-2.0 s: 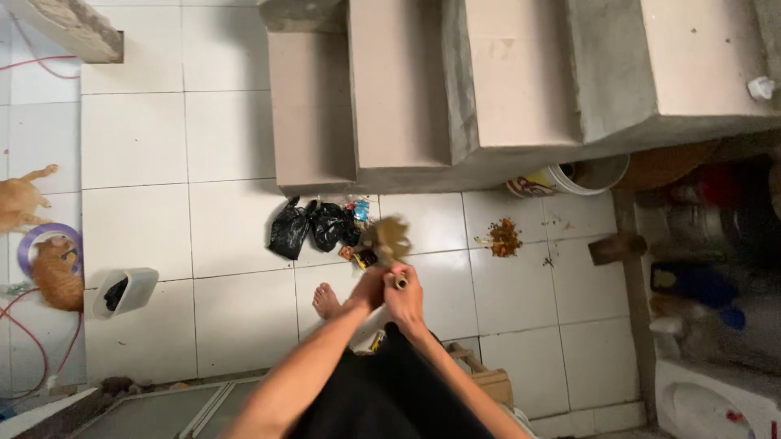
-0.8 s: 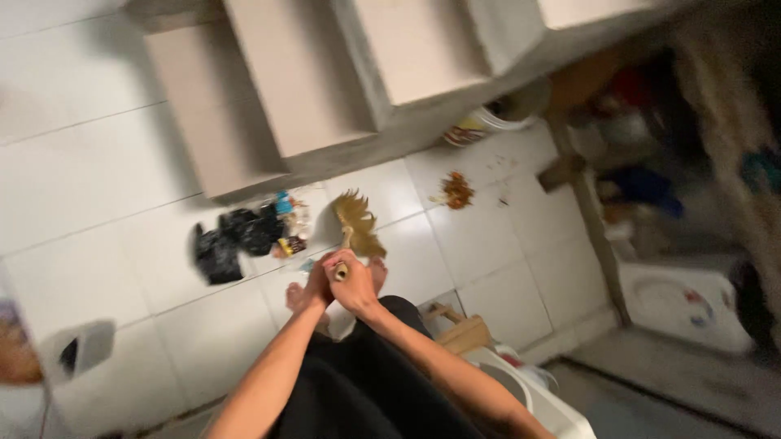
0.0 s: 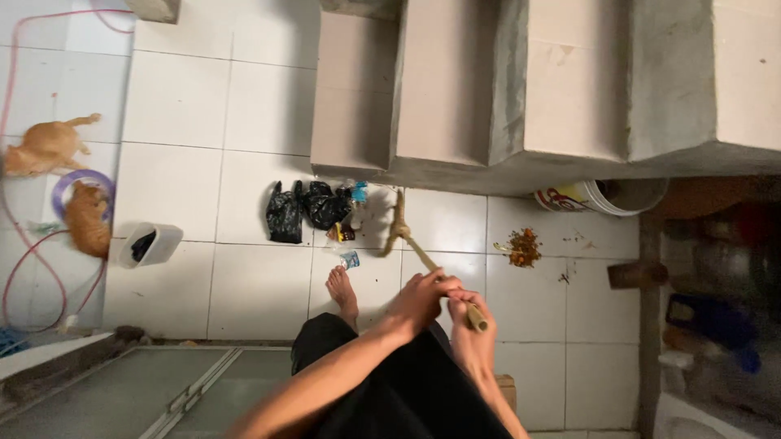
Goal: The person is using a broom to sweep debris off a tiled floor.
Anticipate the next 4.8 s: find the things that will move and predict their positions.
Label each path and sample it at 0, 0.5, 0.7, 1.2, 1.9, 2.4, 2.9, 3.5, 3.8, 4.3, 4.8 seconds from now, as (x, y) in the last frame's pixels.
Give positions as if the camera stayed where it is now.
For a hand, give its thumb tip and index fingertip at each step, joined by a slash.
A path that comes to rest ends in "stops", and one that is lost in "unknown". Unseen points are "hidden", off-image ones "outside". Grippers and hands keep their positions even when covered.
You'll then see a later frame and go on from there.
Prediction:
straw broom with bamboo handle: (417, 251) (382, 242) (345, 234) (340, 234) (376, 255) (358, 245) (361, 245) (296, 228) (335, 234) (309, 232) (312, 232)
flat black plastic bag: (283, 213) (283, 213) (283, 213) (256, 215) (263, 222) stops
crumpled black plastic bag: (321, 205) (321, 205) (321, 205) (266, 192) (295, 201) stops
small black plastic scrap: (343, 200) (343, 200) (343, 200) (305, 193) (311, 198) (311, 198) (311, 198) hidden hidden hidden hidden
bright blue snack wrapper: (359, 191) (359, 191) (359, 191) (306, 182) (333, 192) stops
yellow and brown wrapper: (343, 232) (343, 232) (343, 232) (287, 219) (316, 229) stops
left hand: (435, 304)/(457, 293) (392, 279)/(394, 270) (362, 265)/(362, 260) (370, 279)/(380, 268) (389, 283)/(391, 278) (374, 286)/(390, 273) (333, 276)/(349, 263) (274, 264)/(296, 251) (325, 284)/(335, 260) (305, 251)/(305, 256) (340, 285)/(352, 268)
right hand: (455, 299)/(448, 299) (381, 266)/(380, 265) (352, 258)/(350, 262) (374, 278)/(367, 279) (388, 270)/(388, 276) (382, 270)/(376, 271) (334, 265)/(340, 261) (274, 259)/(275, 259) (320, 280)/(321, 277) (292, 255)/(295, 256) (333, 261)/(336, 255)

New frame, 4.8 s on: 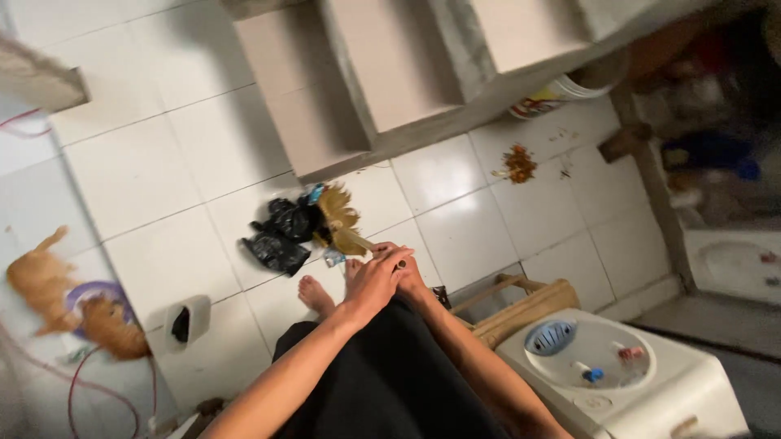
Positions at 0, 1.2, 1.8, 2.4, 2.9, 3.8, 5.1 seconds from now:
straw broom with bamboo handle: (355, 239) (357, 242) (270, 256) (352, 282) (283, 274) (387, 269) (307, 280)
flat black plastic bag: (276, 252) (276, 252) (276, 252) (276, 252) (276, 252) (181, 281) (227, 250)
crumpled black plastic bag: (290, 219) (290, 219) (290, 219) (290, 219) (290, 219) (192, 224) (208, 197)
small black plastic scrap: hidden hidden hidden hidden hidden (258, 192) (186, 134)
bright blue snack wrapper: (316, 193) (316, 193) (316, 193) (316, 193) (316, 193) (254, 199) (239, 157)
pale blue sachet: (333, 256) (333, 256) (333, 256) (333, 256) (314, 254) (243, 247) (228, 260)
yellow and brown wrapper: (322, 237) (322, 237) (322, 237) (322, 237) (309, 236) (236, 235) (239, 197)
clear crumpled plastic: hidden hidden hidden (228, 204) (228, 204) (219, 182) (211, 126)
left hand: (409, 273)/(412, 253) (354, 286)/(359, 263) (292, 296)/(300, 280) (323, 331)/(344, 329) (279, 317)/(300, 311) (374, 326)/(396, 323) (344, 366)/(350, 354)
right hand: (382, 256)/(381, 249) (347, 268)/(353, 258) (286, 282)/(291, 278) (338, 322)/(336, 304) (293, 288)/(295, 287) (385, 288)/(381, 294) (346, 316)/(340, 312)

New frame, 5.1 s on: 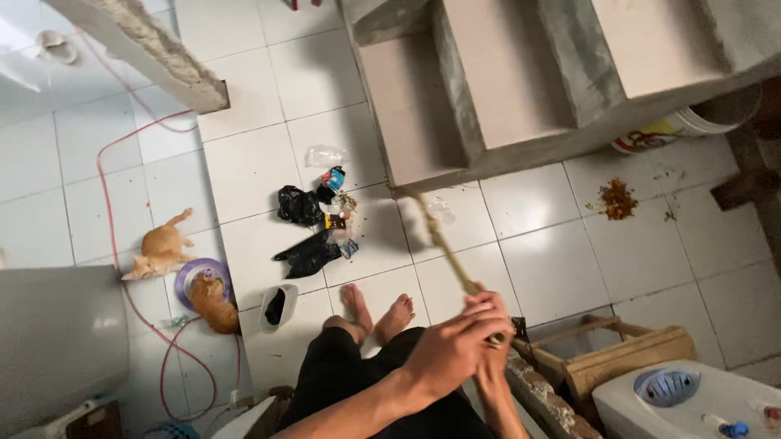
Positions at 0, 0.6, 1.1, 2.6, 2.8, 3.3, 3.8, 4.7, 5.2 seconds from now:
straw broom with bamboo handle: (450, 257) (415, 243) (296, 201) (229, 181) (220, 168) (248, 119) (275, 72) (252, 73) (234, 106)
flat black plastic bag: (309, 255) (309, 255) (309, 255) (309, 255) (138, 186) (118, 141) (260, 237) stops
crumpled black plastic bag: (299, 205) (299, 205) (299, 205) (299, 205) (299, 205) (135, 98) (250, 172) stops
pale blue sachet: (348, 248) (348, 248) (348, 248) (348, 248) (315, 223) (232, 161) (292, 208) stops
yellow and brown wrapper: (334, 221) (334, 221) (334, 221) (334, 221) (334, 221) (141, 81) (194, 89) (194, 89) hidden
clear crumpled plastic: (325, 156) (325, 156) (325, 156) (325, 156) (325, 156) (325, 156) (325, 156) (77, 17) (90, 70)
left hand: (496, 339)/(505, 327) (403, 286)/(418, 271) (318, 234)/(325, 230) (242, 198)/(251, 187) (248, 198)/(256, 193) (263, 129)/(275, 114) (281, 94)/(286, 70) (273, 87)/(270, 63) (207, 122)/(212, 101)
right hand: (476, 302)/(466, 298) (407, 270)/(411, 269) (338, 229)/(336, 228) (272, 203)/(270, 211) (265, 192)/(267, 199) (311, 148)/(321, 143) (294, 102)/(301, 103) (301, 108)/(306, 107) (264, 139)/(266, 136)

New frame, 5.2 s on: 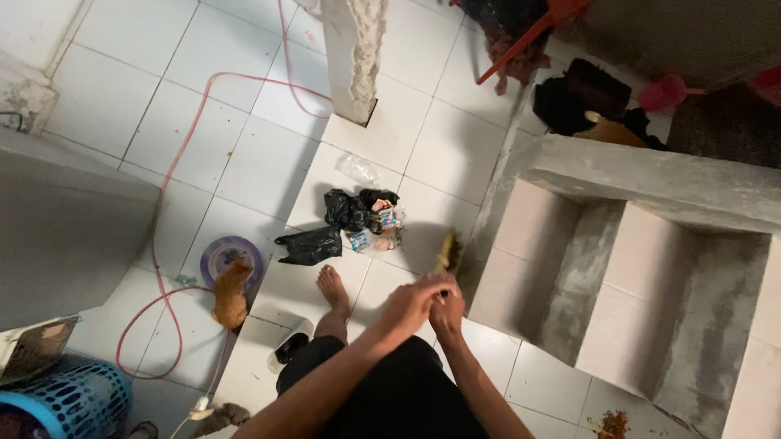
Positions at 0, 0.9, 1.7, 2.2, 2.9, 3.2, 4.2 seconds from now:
straw broom with bamboo handle: (445, 263) (335, 199) (373, 245) (321, 238) (309, 200) (340, 213) (428, 196)
flat black plastic bag: (310, 245) (310, 245) (310, 245) (310, 245) (212, 162) (204, 126) (242, 142)
crumpled black plastic bag: (344, 210) (296, 186) (268, 179) (268, 179) (228, 120) (226, 85) (303, 74)
small black plastic scrap: (376, 196) (307, 154) (333, 153) stops
pale blue sachet: (359, 240) (359, 240) (359, 240) (346, 226) (310, 188) (268, 144) (276, 160)
yellow and brown wrapper: hidden hidden hidden hidden hidden (285, 111) (354, 98)
clear crumpled plastic: (359, 168) (300, 126) (328, 128) stops
left hand: (433, 299)/(454, 290) (348, 228)/(361, 215) (388, 287)/(412, 279) (357, 269)/(375, 260) (350, 249)/(364, 248) (410, 283)/(422, 278) (426, 216)/(445, 210)
right hand: (435, 285)/(437, 279) (342, 218)/(347, 214) (386, 285)/(385, 275) (383, 272)/(376, 254) (350, 250)/(351, 227) (397, 289)/(396, 270) (415, 232)/(419, 226)

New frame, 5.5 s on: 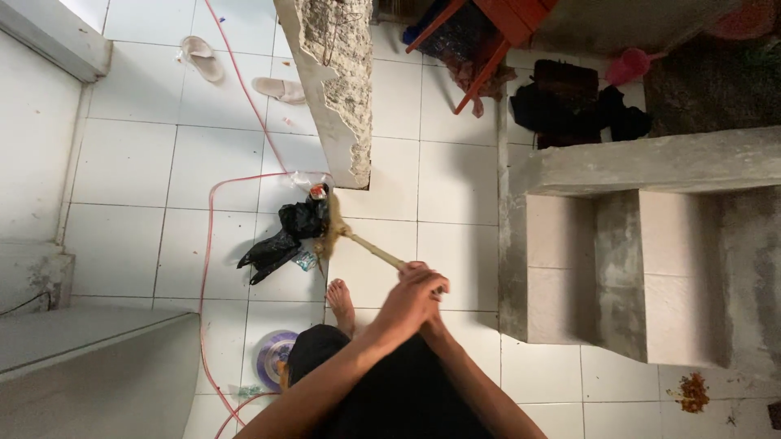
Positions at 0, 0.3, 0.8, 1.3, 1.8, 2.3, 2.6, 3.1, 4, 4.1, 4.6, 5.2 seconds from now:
straw broom with bamboo handle: (372, 249) (433, 254) (416, 259) (339, 248) (445, 270) (412, 279) (448, 311) outside outside outside outside outside
crumpled black plastic bag: (300, 219) (297, 220) (297, 220) (273, 215) (286, 217) stops
left hand: (433, 293)/(443, 289) (488, 321)/(506, 316) (416, 293)/(430, 288) (396, 301)/(408, 285) (470, 346)/(488, 348) (452, 323)/(463, 315) (523, 386)/(540, 385) outside outside outside outside outside
right hand: (438, 284)/(440, 281) (456, 296)/(460, 293) (408, 289)/(409, 285) (382, 299)/(389, 294) (444, 319)/(447, 315) (454, 305)/(429, 297) (458, 349)/(464, 342) outside outside outside outside outside

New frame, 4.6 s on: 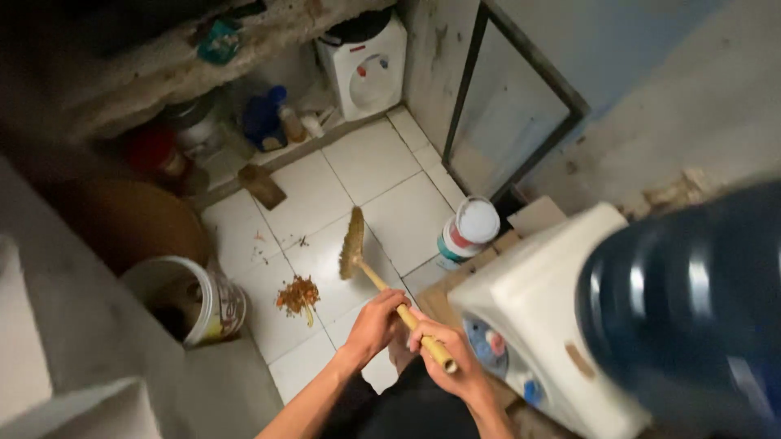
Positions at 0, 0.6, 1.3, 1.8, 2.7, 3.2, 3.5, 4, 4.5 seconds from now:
straw broom with bamboo handle: (381, 285) (322, 137) (405, 133) (394, 83) (395, 82) (378, 164) (376, 153) (410, 151) (381, 165)
left hand: (399, 315)/(407, 304) (335, 166)/(341, 152) (404, 160)/(403, 168) (394, 117)/(396, 122) (376, 115)/(373, 116) (349, 183)/(349, 190) (347, 185)/(342, 183) (386, 175)/(387, 178) (355, 185)/(353, 193)
right hand: (418, 338)/(416, 337) (344, 158)/(343, 154) (386, 149)/(388, 147) (387, 100)/(388, 100) (357, 78)/(365, 78) (349, 136)/(351, 140) (341, 113)/(341, 117) (375, 157)/(372, 158) (347, 131)/(342, 131)

